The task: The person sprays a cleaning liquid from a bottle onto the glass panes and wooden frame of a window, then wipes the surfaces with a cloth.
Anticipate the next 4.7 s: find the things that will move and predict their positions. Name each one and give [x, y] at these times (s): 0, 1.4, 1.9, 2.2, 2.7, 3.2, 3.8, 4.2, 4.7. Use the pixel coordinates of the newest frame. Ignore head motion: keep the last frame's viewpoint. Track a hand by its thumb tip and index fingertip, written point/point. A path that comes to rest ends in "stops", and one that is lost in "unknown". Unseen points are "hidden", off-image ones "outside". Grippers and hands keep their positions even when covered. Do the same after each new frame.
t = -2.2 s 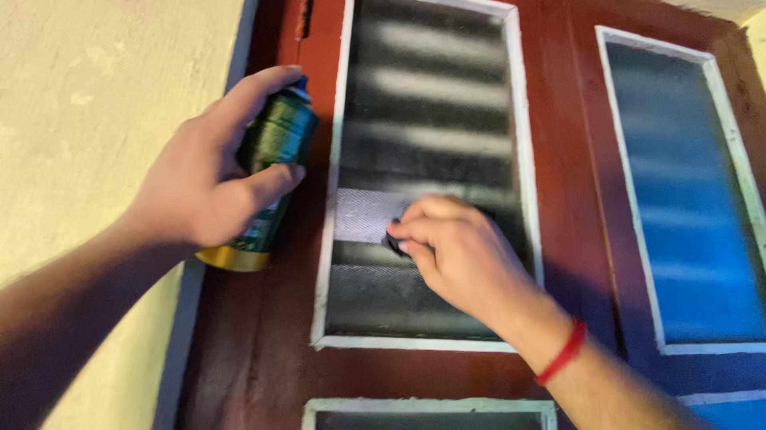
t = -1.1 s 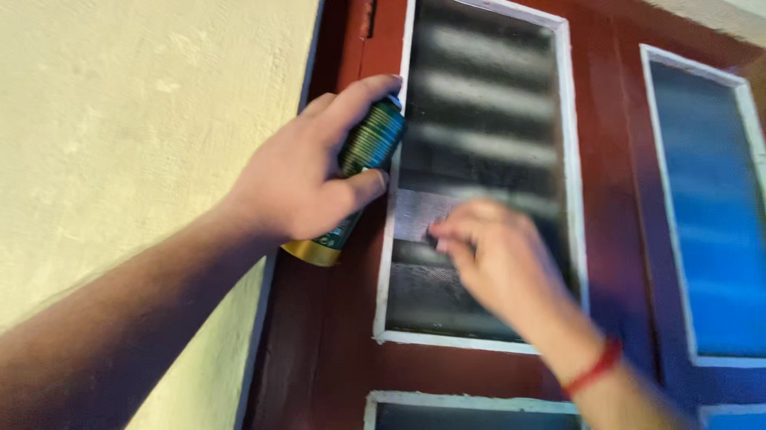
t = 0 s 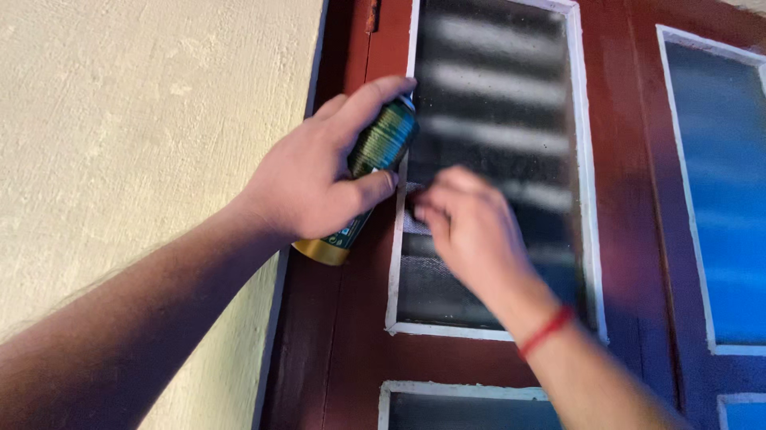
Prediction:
green and gold spray can: [363, 174] [361, 175] [363, 174] [357, 173] [360, 174] [362, 161] [361, 155] [323, 123] [253, 180]
small dark cloth: [415, 203] [416, 199] [420, 214] [413, 260] [414, 317] [414, 254] [399, 314] [394, 241] [387, 203]
left hand: [385, 188]/[398, 78] [381, 190]/[389, 74] [386, 187]/[392, 74] [381, 187]/[389, 73] [382, 186]/[386, 76] [386, 172]/[382, 67] [382, 170]/[379, 57] [338, 107]/[328, 32] [271, 171]/[263, 63]
right hand: [425, 211]/[423, 197] [422, 207]/[429, 204] [420, 219]/[422, 205] [412, 269]/[411, 255] [417, 331]/[408, 312] [399, 259]/[392, 244] [401, 301]/[391, 288] [390, 250]/[383, 236] [373, 209]/[372, 196]

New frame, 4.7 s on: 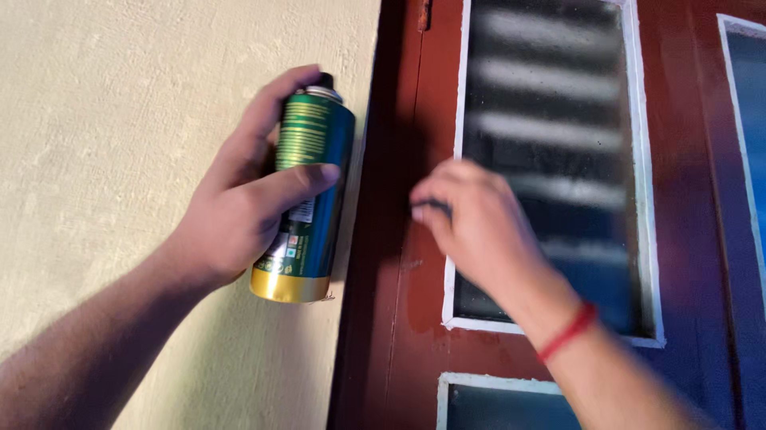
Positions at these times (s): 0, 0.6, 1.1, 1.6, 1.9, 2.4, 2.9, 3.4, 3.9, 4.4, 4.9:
green and gold spray can: [306, 191] [291, 219] [280, 224] [273, 221] [296, 219] [292, 217] [291, 219] [287, 214] [281, 223] [242, 347] [247, 287]
small dark cloth: [433, 208] [410, 266] [423, 216] [415, 203] [392, 165] [395, 141] [391, 171] [379, 247] [379, 252] [379, 361] [382, 364]
left hand: [325, 182]/[316, 72] [314, 201]/[302, 99] [302, 221]/[287, 103] [297, 216]/[290, 96] [326, 211]/[319, 100] [317, 209]/[308, 98] [314, 211]/[304, 96] [312, 207]/[297, 90] [303, 227]/[290, 102] [267, 350]/[236, 185] [282, 257]/[243, 188]
right hand: [419, 214]/[418, 200] [398, 270]/[401, 255] [414, 215]/[411, 203] [407, 208]/[403, 187] [386, 173]/[377, 150] [391, 151]/[383, 128] [394, 181]/[382, 155] [387, 256]/[382, 233] [379, 263]/[376, 236] [364, 372]/[367, 347] [362, 401]/[317, 365]

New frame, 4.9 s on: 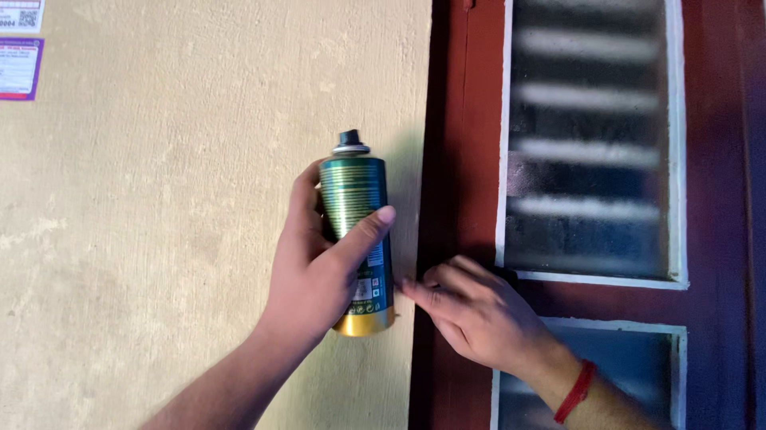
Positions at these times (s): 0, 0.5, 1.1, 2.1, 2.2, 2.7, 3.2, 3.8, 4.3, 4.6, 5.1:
green and gold spray can: [358, 235] [345, 218] [345, 226] [334, 341] [348, 346] [412, 363] [430, 312] [393, 136] [382, 146] [379, 156] [370, 169]
small dark cloth: [445, 287] [481, 276] [486, 279] [437, 234] [447, 229] [449, 211] [565, 135] [512, 188] [495, 209] [567, 161] [607, 197]
left hand: [383, 214]/[343, 166] [356, 190]/[322, 161] [355, 195]/[330, 167] [358, 350]/[321, 266] [375, 364]/[326, 283] [424, 370]/[390, 310] [438, 354]/[396, 300] [414, 168]/[403, 150] [405, 187]/[398, 155] [402, 204]/[398, 172] [389, 219]/[388, 193]
right hand: [432, 311]/[400, 287] [438, 324]/[403, 288] [440, 325]/[405, 300] [447, 243]/[430, 228] [450, 229]/[435, 218] [465, 220]/[447, 215] [576, 139]/[565, 129] [523, 195]/[510, 189] [508, 217]/[496, 213] [567, 172]/[560, 160] [601, 205]/[596, 191]

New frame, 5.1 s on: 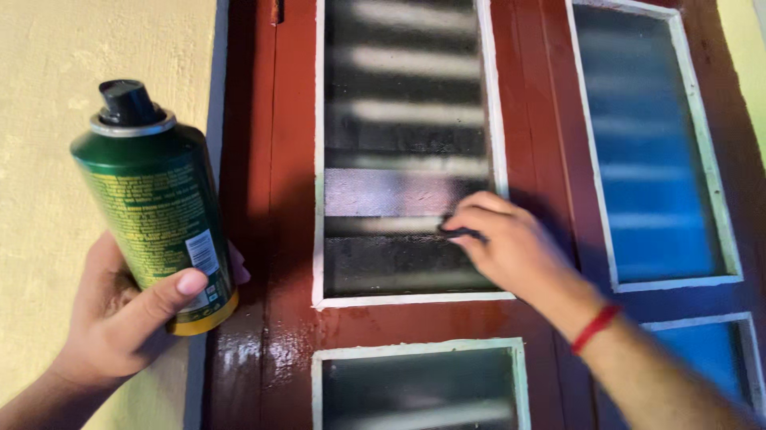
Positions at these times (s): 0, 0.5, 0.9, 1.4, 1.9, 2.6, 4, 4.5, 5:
green and gold spray can: [165, 213] [239, 217] [429, 246] [428, 250] [439, 257] [362, 197] hidden hidden hidden
small dark cloth: [457, 231] [476, 208] [485, 248] [488, 181] [515, 185] [497, 59] [522, 56] [512, 29] outside
left hand: [193, 278]/[203, 241] [271, 266]/[246, 211] [448, 257]/[416, 208] [447, 283]/[419, 216] [446, 282]/[418, 222] [384, 215]/[346, 171] unknown
right hand: [453, 239]/[447, 224] [485, 216]/[478, 203] [496, 262]/[485, 245] [505, 187]/[495, 176] [513, 183]/[505, 167] [488, 67]/[487, 57] [506, 40]/[507, 28] outside outside

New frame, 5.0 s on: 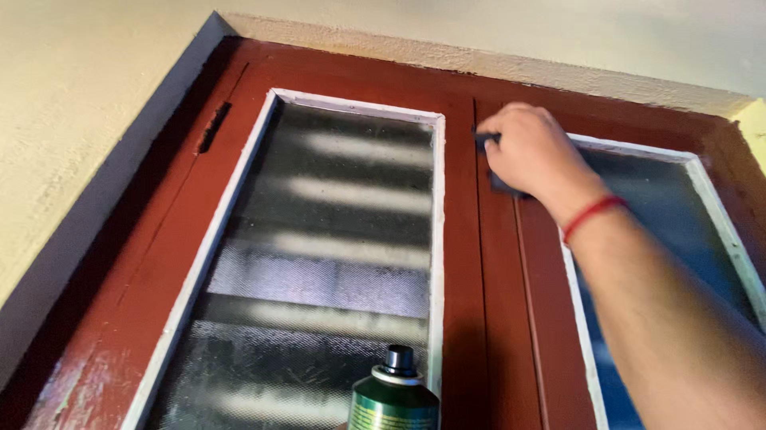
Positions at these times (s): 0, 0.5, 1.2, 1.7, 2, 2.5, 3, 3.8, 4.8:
green and gold spray can: hidden [410, 409] [406, 374] [413, 220] [408, 217] [415, 217] [421, 216] [432, 218] [444, 256]
small dark cloth: [494, 161] [493, 134] [483, 146] [489, 136] [493, 153] [492, 136] [501, 146] [511, 203] [528, 250]
right hand: [488, 140]/[480, 130] [490, 133]/[481, 117] [470, 164]/[475, 145] [478, 158]/[474, 140] [496, 172]/[480, 151] [498, 147]/[483, 132] [505, 159]/[490, 139] [526, 218]/[508, 197] [534, 271]/[510, 239]

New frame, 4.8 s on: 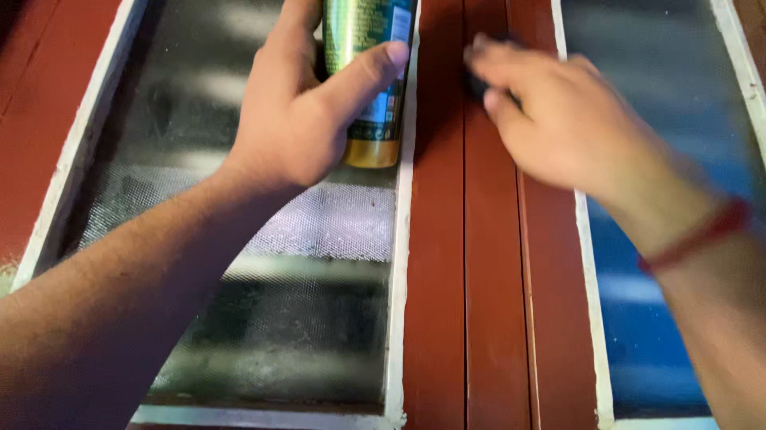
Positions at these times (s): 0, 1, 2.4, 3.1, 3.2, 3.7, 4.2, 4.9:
green and gold spray can: [369, 66] [347, 153] [476, 317] [487, 247] [477, 239] [485, 180] [487, 167] [466, 105]
small dark cloth: [487, 69] [457, 205] [569, 280] [553, 214] [551, 179] [553, 225] [555, 155] [532, 131]
left hand: [392, 54]/outside [384, 182]/[340, 130] [522, 356]/[426, 262] [518, 273]/[449, 229] [515, 267]/[447, 223] [524, 206]/[466, 161] [520, 185]/[458, 153] [495, 124]/[447, 83]
right hand: [489, 96]/[469, 56] [434, 291]/[434, 269] [564, 367]/[524, 275] [540, 283]/[524, 244] [539, 263]/[518, 216] [542, 275]/[519, 228] [536, 218]/[514, 162] [509, 176]/[494, 128]

